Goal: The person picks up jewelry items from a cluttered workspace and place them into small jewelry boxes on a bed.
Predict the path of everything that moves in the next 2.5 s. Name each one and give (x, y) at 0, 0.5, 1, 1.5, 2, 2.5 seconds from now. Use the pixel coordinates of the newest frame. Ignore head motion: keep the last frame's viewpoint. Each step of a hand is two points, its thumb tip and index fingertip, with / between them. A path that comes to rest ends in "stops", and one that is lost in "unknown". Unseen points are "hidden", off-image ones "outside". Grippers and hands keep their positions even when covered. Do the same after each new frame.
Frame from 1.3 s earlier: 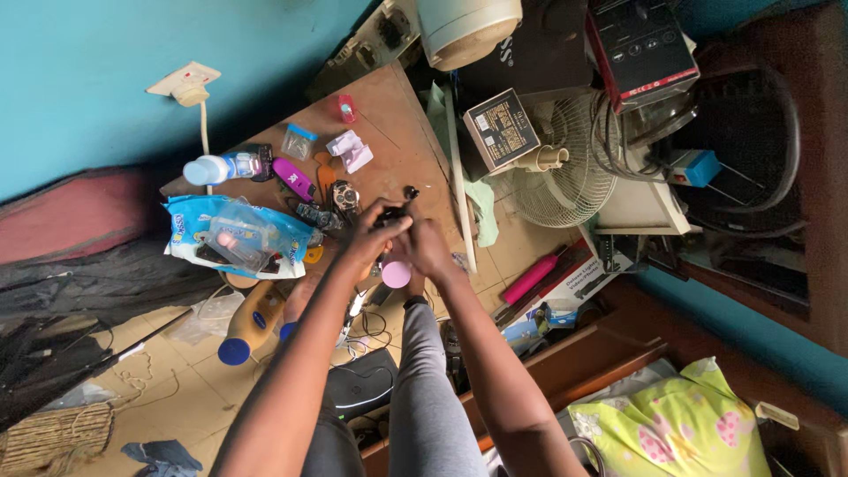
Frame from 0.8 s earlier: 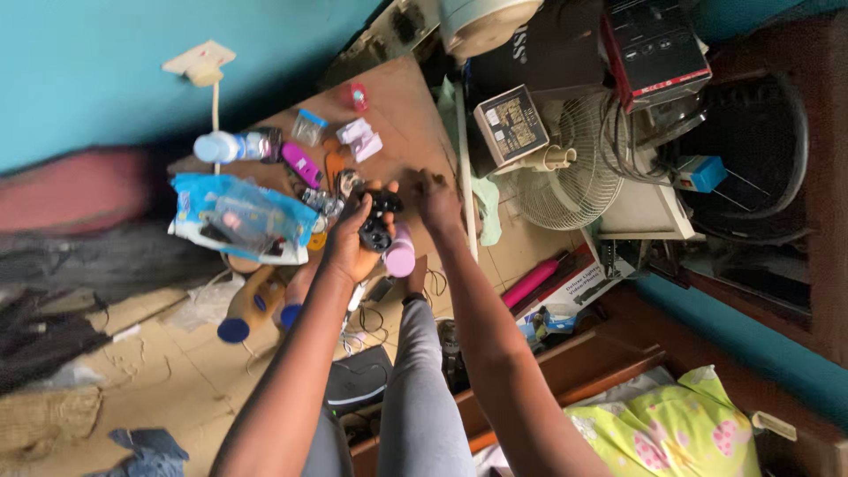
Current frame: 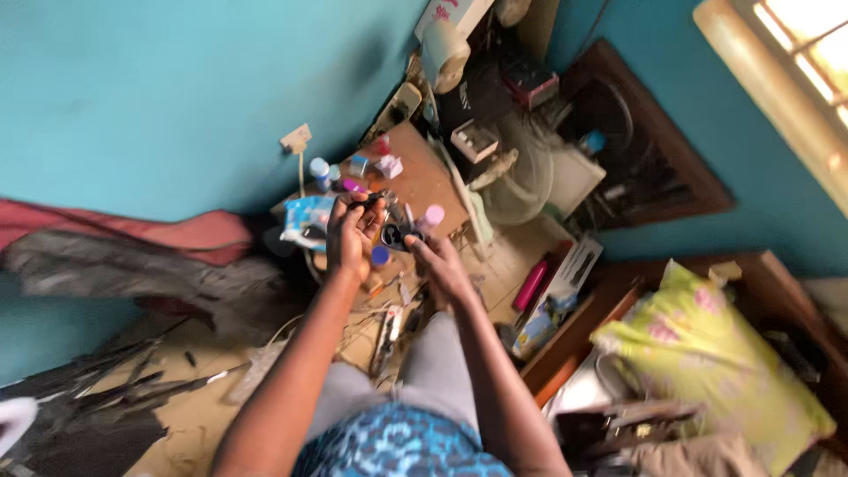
black earbud charging case: (395, 235) (381, 250) (410, 219) (422, 226) (416, 229) (409, 229)
left hand: (360, 205)/(360, 196) (364, 235)/(378, 229) (397, 199)/(401, 189) (409, 210)/(412, 200) (404, 209)/(407, 197) (397, 213)/(400, 202)
right hand: (407, 242)/(402, 245) (380, 264)/(391, 248) (458, 215)/(453, 208) (435, 227)/(448, 231) (434, 236)/(436, 226) (424, 242)/(430, 227)

